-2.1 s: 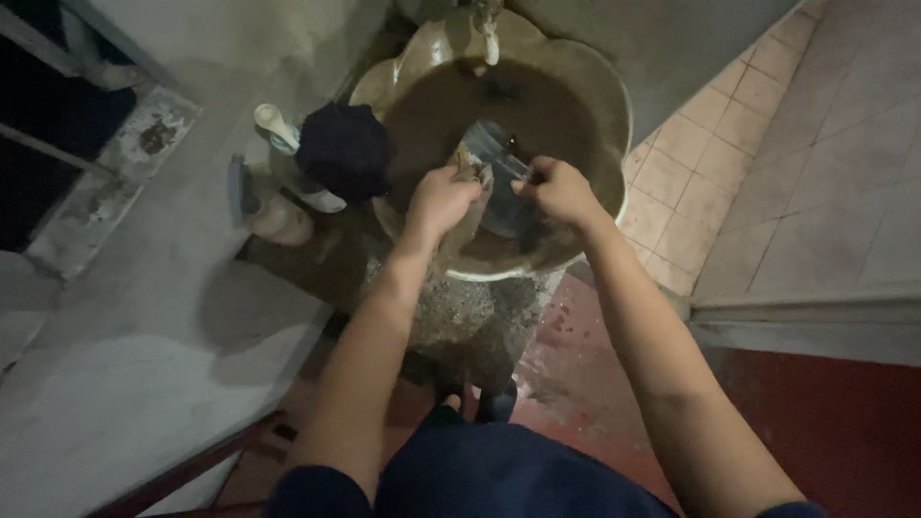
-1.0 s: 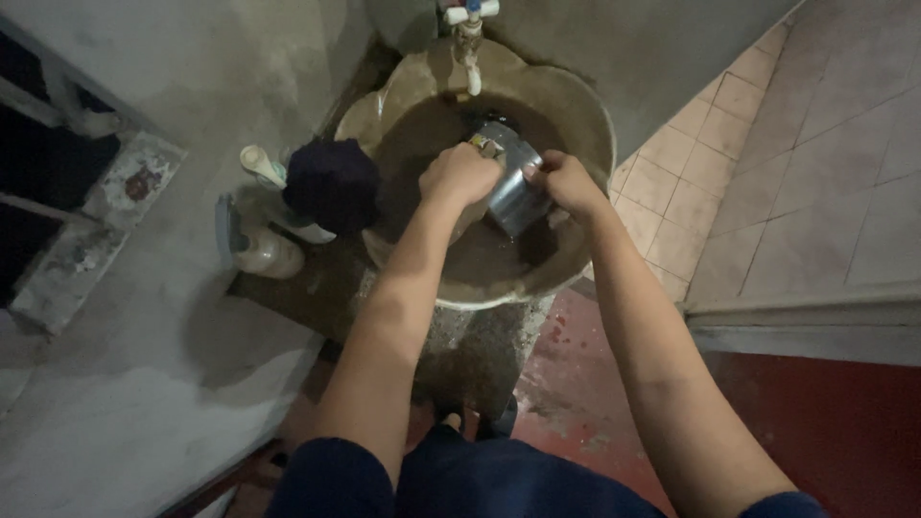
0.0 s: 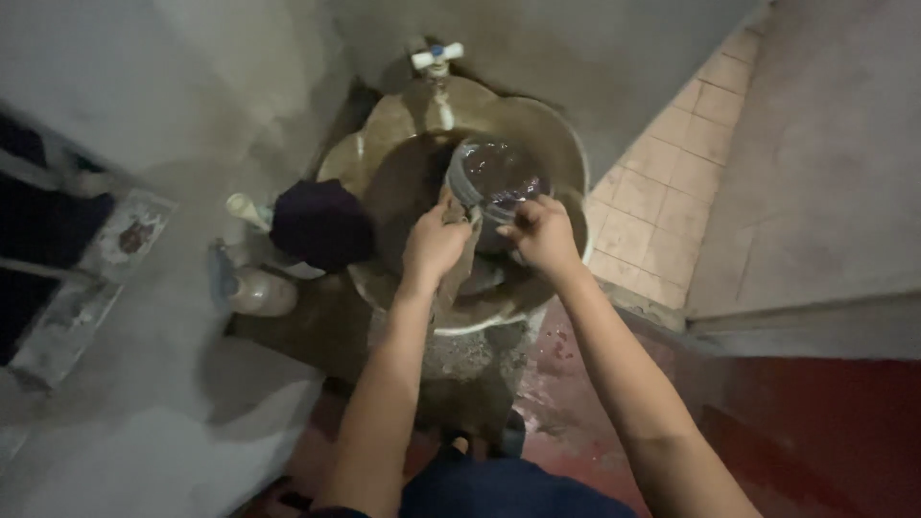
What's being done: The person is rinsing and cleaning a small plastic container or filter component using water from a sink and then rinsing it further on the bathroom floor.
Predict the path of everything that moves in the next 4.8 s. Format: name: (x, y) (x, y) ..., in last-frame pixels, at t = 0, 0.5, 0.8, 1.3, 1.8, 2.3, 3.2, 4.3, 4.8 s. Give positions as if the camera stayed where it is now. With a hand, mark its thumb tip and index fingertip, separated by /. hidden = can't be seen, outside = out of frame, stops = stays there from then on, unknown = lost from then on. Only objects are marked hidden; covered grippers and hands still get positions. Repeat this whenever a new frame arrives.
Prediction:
clear plastic container with label: (498, 180) (651, 176) (725, 224) (668, 259) (696, 245) (713, 221) (652, 173) (532, 206) (533, 201)
gray-brown rag: (458, 266) (573, 275) (665, 289) (625, 305) (662, 277) (678, 276) (630, 229) hidden hidden
left hand: (465, 225)/(449, 197) (603, 223)/(594, 199) (681, 252)/(678, 236) (639, 273)/(635, 263) (678, 247)/(675, 255) (696, 246)/(688, 252) (644, 240)/(611, 198) (559, 249)/(527, 208) (561, 239)/(529, 200)
right hand: (503, 232)/(518, 218) (635, 239)/(654, 219) (708, 270)/(722, 262) (655, 283)/(663, 279) (694, 233)/(698, 235) (701, 235)/(711, 239) (638, 213)/(652, 208) (550, 214)/(543, 230) (555, 212)/(544, 220)

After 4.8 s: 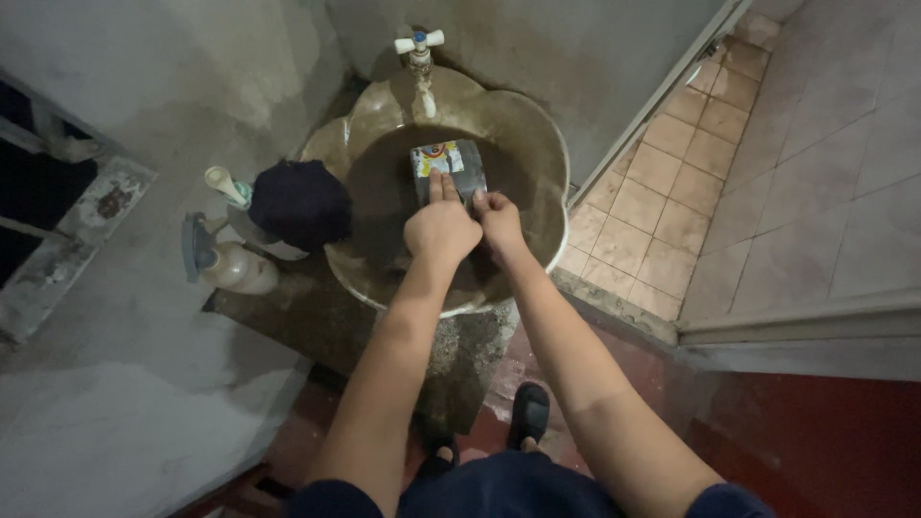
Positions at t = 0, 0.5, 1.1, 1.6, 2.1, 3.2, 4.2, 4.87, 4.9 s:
clear plastic container with label: (449, 176) (457, 168) (532, 143) (683, 175) (689, 234) (659, 200) (624, 169) (458, 154) (457, 152)
gray-brown rag: hidden (467, 200) (513, 273) (646, 281) (668, 286) (649, 266) (615, 229) (482, 187) (482, 187)
left hand: (466, 213)/(438, 173) (474, 213)/(444, 174) (519, 206)/(515, 186) (650, 234)/(650, 226) (676, 258)/(674, 255) (668, 238)/(651, 213) (620, 235)/(586, 198) (493, 182)/(459, 157) (492, 183)/(459, 158)
right hand: (478, 190)/(470, 199) (481, 191)/(496, 191) (542, 196)/(548, 175) (673, 231)/(683, 219) (689, 259)/(690, 253) (669, 230)/(653, 226) (620, 218)/(630, 207) (483, 180)/(490, 183) (482, 182)/(488, 185)

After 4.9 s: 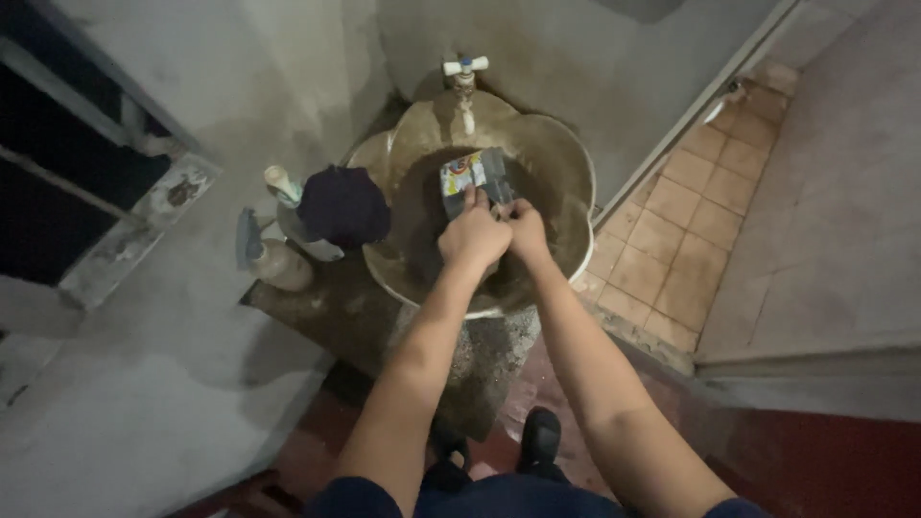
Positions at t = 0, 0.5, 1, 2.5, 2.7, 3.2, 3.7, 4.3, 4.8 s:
clear plastic container with label: (476, 183) (482, 193) (475, 196) (733, 197) (806, 235) (736, 313) (675, 323) (713, 302) (780, 261)
gray-brown rag: (495, 216) hidden hidden (735, 308) (804, 332) (720, 357) (681, 354) (691, 330) (819, 289)
left hand: (504, 213)/(476, 188) (502, 220)/(486, 192) (500, 221)/(482, 193) (713, 281)/(692, 236) (781, 300)/(770, 263) (722, 335)/(718, 330) (695, 340)/(676, 322) (731, 348)/(729, 318) (817, 299)/(804, 274)
right hand: (499, 212)/(504, 216) (491, 222)/(493, 225) (488, 226)/(491, 223) (731, 257)/(737, 242) (798, 289)/(806, 273) (727, 341)/(733, 333) (671, 358)/(671, 348) (683, 335)/(710, 327) (763, 303)/(770, 296)

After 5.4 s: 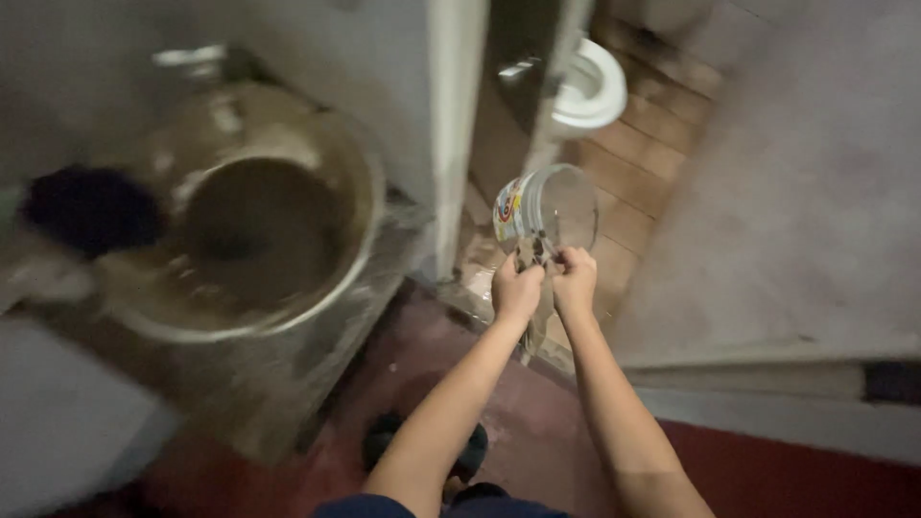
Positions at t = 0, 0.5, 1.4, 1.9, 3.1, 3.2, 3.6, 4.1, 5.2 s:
clear plastic container with label: (547, 213) (309, 169) (300, 178) (301, 173) (294, 181) (295, 178) (290, 177) (283, 180) (266, 184)
gray-brown rag: (538, 295) (298, 231) (175, 143) (175, 143) hidden hidden hidden hidden hidden
white cross-shaped tap handle: (190, 58) (190, 58) (262, 68) (259, 70) (266, 71) (267, 69) (268, 71) (263, 73) (264, 85)
left hand: (537, 267)/(531, 253) (285, 206)/(294, 209) (274, 84)/(275, 91) (274, 90)/(278, 99) (289, 91)/(286, 96) (290, 89)/(288, 97) (286, 91)/(285, 92) (279, 86)/(277, 89) (253, 94)/(260, 88)
right hand: (550, 260)/(554, 252) (365, 214)/(379, 207) (305, 210)/(310, 197) (306, 206)/(316, 197) (318, 213)/(308, 201) (316, 212)/(308, 201) (312, 214)/(305, 200) (312, 216)/(302, 203) (314, 228)/(306, 215)

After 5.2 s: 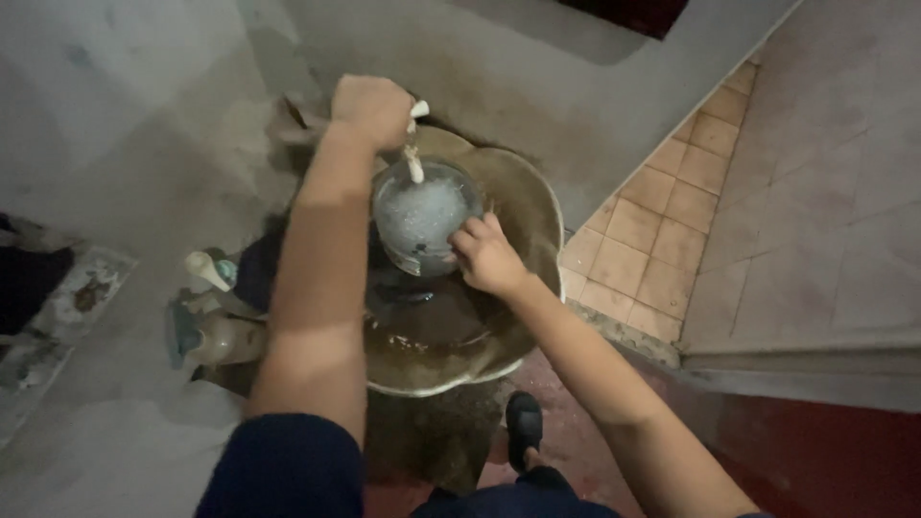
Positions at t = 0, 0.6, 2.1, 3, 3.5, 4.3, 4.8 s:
clear plastic container with label: (426, 216) (437, 236) (416, 476) (439, 476) stops
gray-brown rag: hidden hidden (440, 448) (415, 414) (442, 434) (426, 436) (434, 411)
left hand: (396, 121)/(399, 114) (404, 130)/(384, 125) (417, 435)/(421, 415) (414, 443)/(427, 415) (451, 415)/(429, 410) (418, 401)/(433, 399) (427, 401)/(430, 407)
right hand: (457, 256)/(451, 244) (457, 272)/(461, 259) (471, 504)/(456, 495) (510, 496)/(509, 475) (471, 463)/(471, 447) (442, 405)/(446, 415) (443, 403)/(450, 406)

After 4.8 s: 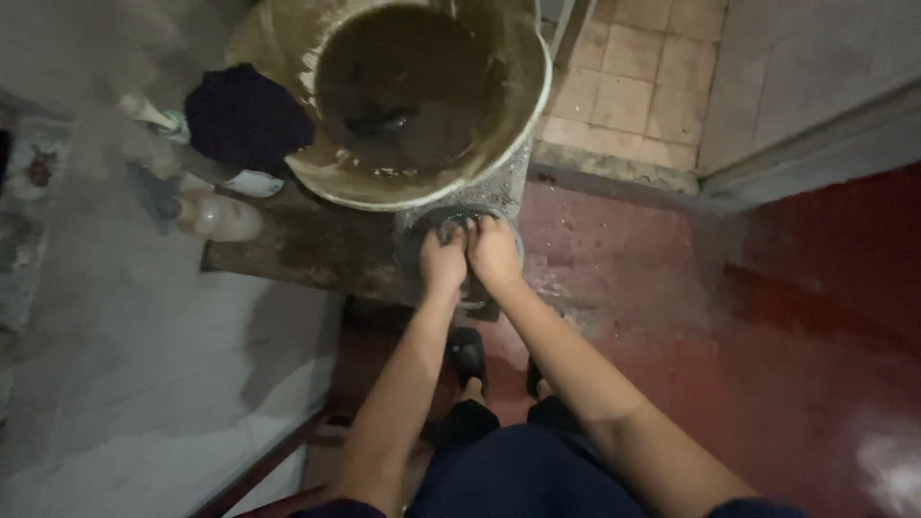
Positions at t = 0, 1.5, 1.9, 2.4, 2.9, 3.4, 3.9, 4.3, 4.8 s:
gray-brown rag: (463, 235) (473, 255) (462, 256) (485, 252) (485, 255) (487, 240) (488, 241) (486, 257) (490, 229)
left hand: (455, 229)/(459, 235) (482, 222)/(483, 210) (463, 218)/(458, 242) (471, 266)/(476, 263) (496, 230)/(494, 219) (497, 233)/(500, 210) (507, 224)/(511, 214) (486, 202)/(491, 233) (495, 220)/(497, 213)
right hand: (471, 223)/(479, 226) (461, 275)/(457, 260) (454, 264)/(457, 257) (489, 241)/(485, 228) (511, 207)/(490, 219) (472, 274)/(475, 229) (468, 271)/(473, 227) (468, 257)/(480, 236) (491, 241)/(501, 206)

